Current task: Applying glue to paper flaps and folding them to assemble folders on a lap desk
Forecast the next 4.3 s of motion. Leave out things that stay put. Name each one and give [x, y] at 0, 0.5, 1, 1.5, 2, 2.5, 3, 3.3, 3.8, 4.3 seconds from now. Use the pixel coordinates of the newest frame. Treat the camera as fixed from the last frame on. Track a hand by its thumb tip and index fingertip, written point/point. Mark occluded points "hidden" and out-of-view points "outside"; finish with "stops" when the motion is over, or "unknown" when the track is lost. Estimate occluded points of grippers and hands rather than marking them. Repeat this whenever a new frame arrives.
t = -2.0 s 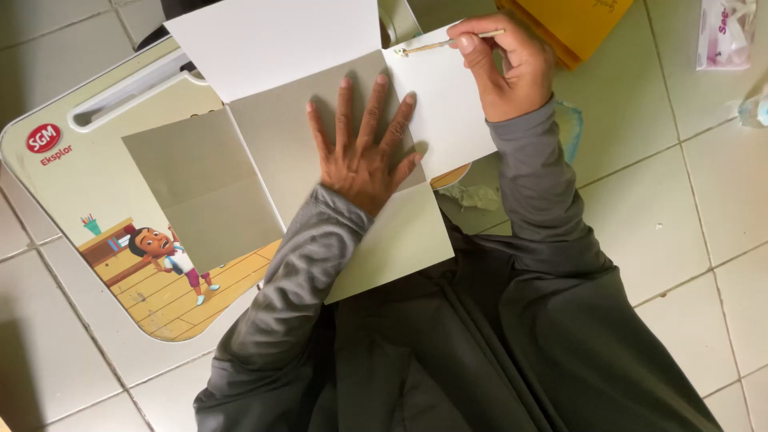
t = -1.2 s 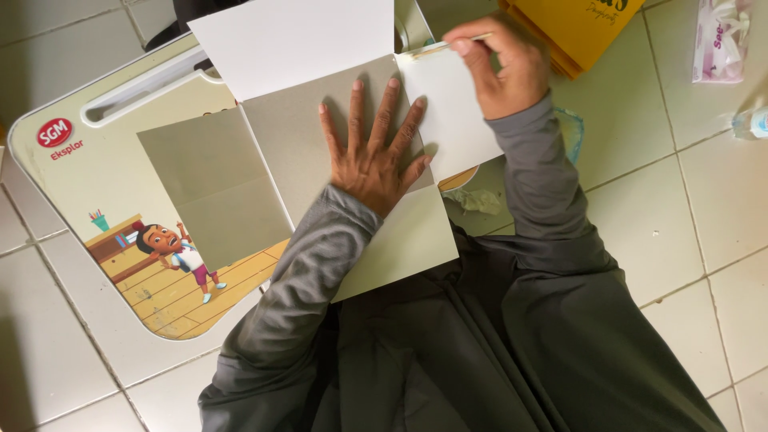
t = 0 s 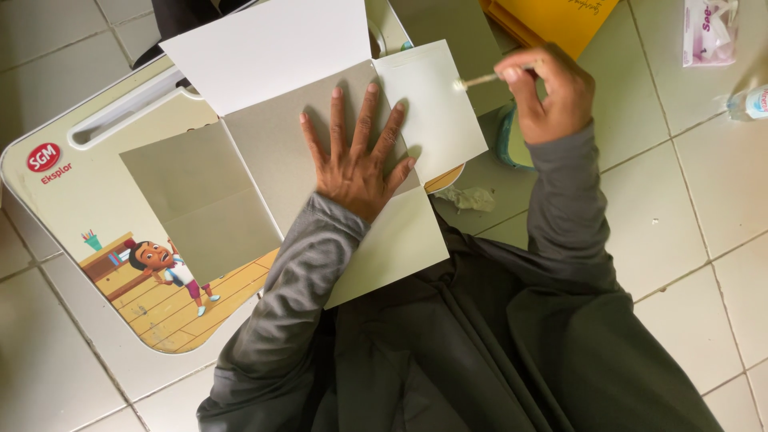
wooden glue applicator stick: [492, 78] [476, 49] [479, 54] [425, 58] [500, 75] [517, 140] [574, 70] [552, 132] [543, 132] [541, 146]
right hand: [513, 60]/[506, 64] [497, 34]/[486, 39] [500, 40]/[488, 42] [436, 55]/[424, 52] [519, 78]/[517, 70] [541, 141]/[530, 137] [593, 84]/[587, 74] [565, 133]/[564, 123] [549, 134]/[547, 129] [558, 145]/[556, 142]

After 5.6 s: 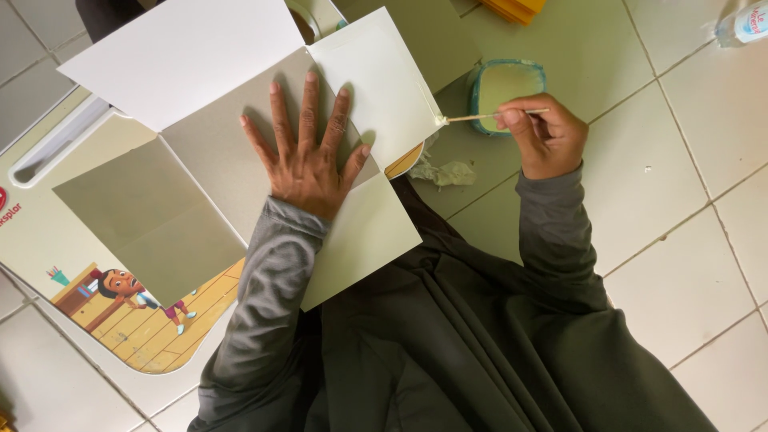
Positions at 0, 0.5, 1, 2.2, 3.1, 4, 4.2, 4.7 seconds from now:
wooden glue applicator stick: [492, 115] [464, 64] [457, 76] [555, 78] hidden [564, 60] [498, 120] [440, 149]
right hand: [509, 109]/[505, 107] [481, 52]/[479, 53] [482, 65]/[479, 64] [570, 89]/[577, 89] [523, 84]/[524, 69] [574, 93]/[575, 85] [534, 122]/[530, 118] [473, 146]/[472, 136]

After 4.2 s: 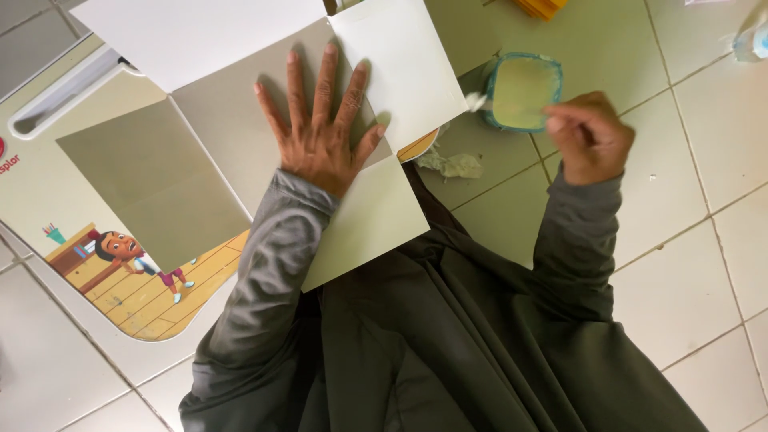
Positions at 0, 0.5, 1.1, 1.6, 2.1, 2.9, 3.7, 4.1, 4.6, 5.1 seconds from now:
wooden glue applicator stick: [516, 109] [456, 133] [449, 139] [470, 128] [493, 116] [474, 125] [484, 120] [483, 121] [563, 76] [560, 79]
left hand: [395, 122]/[362, 64] [394, 126]/[365, 64] [396, 127]/[364, 65] [394, 126]/[363, 63] [394, 125]/[363, 64] [393, 125]/[363, 65] [391, 126]/[360, 63] [393, 126]/[362, 67] [394, 136]/[366, 67] [370, 112]/[362, 62]
right hand: [554, 113]/[550, 110] [489, 133]/[490, 123] [481, 135]/[481, 125] [505, 127]/[509, 122] [534, 119]/[532, 115] [508, 130]/[512, 124] [521, 126]/[521, 117] [523, 131]/[517, 130] [575, 94]/[578, 89] [580, 101]/[589, 87]

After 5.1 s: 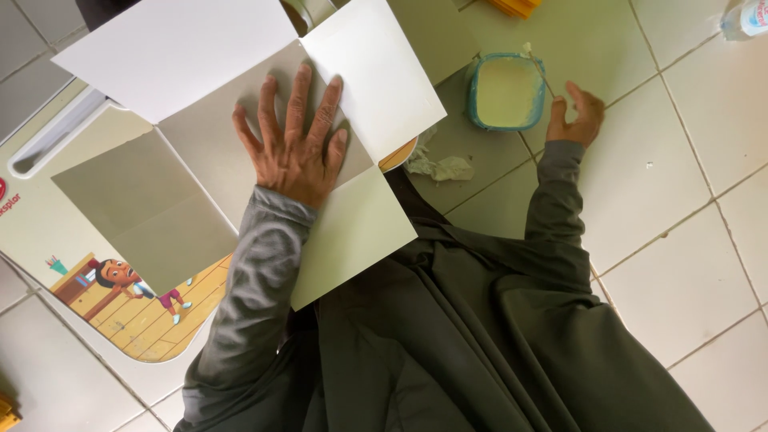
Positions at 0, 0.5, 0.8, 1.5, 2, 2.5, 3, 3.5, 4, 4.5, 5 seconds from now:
left hand: [347, 128]/[333, 82] [342, 136]/[295, 80] [335, 141]/[282, 80] [351, 145]/[295, 83] [347, 149]/[293, 85] [347, 150]/[293, 86] [347, 150]/[292, 87] [345, 152]/[290, 87] [171, 150]/[186, 112] [304, 131]/[279, 99] [330, 187]/[282, 98]
right hand: [562, 98]/[569, 83] [407, 110]/[403, 63] [390, 110]/[374, 73] [372, 119]/[359, 84] [413, 140]/[405, 109] [432, 151]/[425, 120] [393, 117]/[384, 79] [399, 118]/[391, 79] [340, 148]/[319, 109] [326, 116]/[305, 88] [313, 140]/[286, 65]

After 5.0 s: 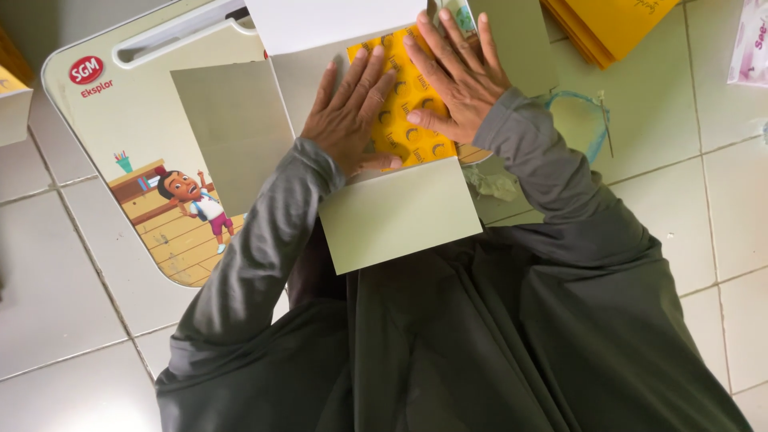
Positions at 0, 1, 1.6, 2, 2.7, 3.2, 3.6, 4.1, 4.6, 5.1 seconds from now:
white and yellow cardboard box blank: [366, 108] [366, 110] [366, 110] [366, 115] [386, 117] [378, 113] [378, 109] [375, 109] [371, 107] [365, 112]
wooden glue applicator stick: [606, 126] [606, 126] [606, 126] [606, 126] [606, 126] [625, 115] [615, 111] [587, 123] [577, 129] [567, 138]
left hand: [408, 168]/[392, 71] [405, 175]/[387, 64] [405, 180]/[377, 64] [405, 172]/[379, 60] [399, 122]/[378, 73] [391, 143]/[366, 90] [390, 140]/[363, 86] [390, 138]/[362, 84] [389, 139]/[361, 84] [384, 141]/[350, 83]
right hand: [408, 118]/[408, 41] [421, 133]/[413, 74] [383, 109]/[387, 43] [425, 158]/[439, 79] [611, 165]/[614, 158] [637, 120]/[640, 114] [626, 119]/[626, 113] [600, 123]/[596, 121] [591, 132]/[588, 129] [583, 141]/[577, 141]

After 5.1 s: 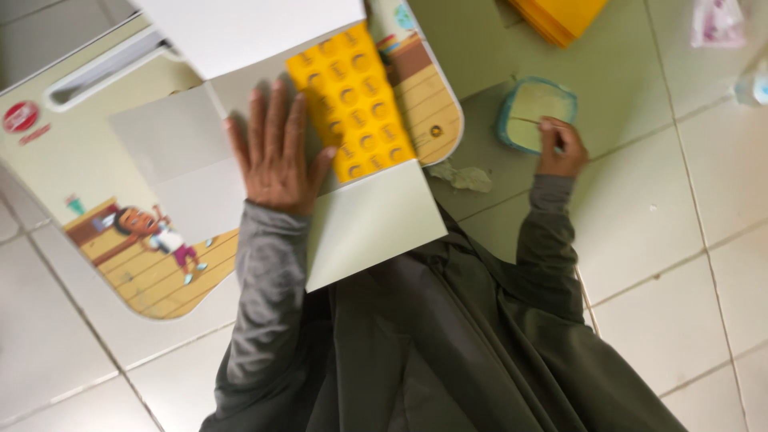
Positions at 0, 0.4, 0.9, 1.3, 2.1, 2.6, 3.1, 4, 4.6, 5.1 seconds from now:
white and yellow cardboard box blank: [314, 120] [303, 128] [283, 128] [291, 125] [298, 126] [297, 129] [297, 129] [299, 127] [304, 126] [321, 120]
wooden glue applicator stick: [532, 121] [482, 30] [186, 66] [134, 82] [97, 99] [125, 97] [136, 100] [161, 92] [216, 57] [586, 102]
left hand: [338, 148]/[296, 92] [288, 143]/[278, 113] [194, 189]/[126, 166] [195, 192]/[140, 167] [194, 191]/[141, 168] [190, 194]/[139, 166] [190, 192]/[139, 167] [190, 193]/[139, 167] [189, 190]/[134, 171] [178, 209]/[128, 184]
right hand: [548, 123]/[542, 123] [539, 36]/[533, 22] [216, 40]/[219, 43] [161, 60]/[165, 62] [114, 84]/[115, 88] [142, 86]/[140, 86] [161, 83]/[158, 89] [180, 76]/[183, 83] [270, 37]/[256, 39] [600, 115]/[595, 108]

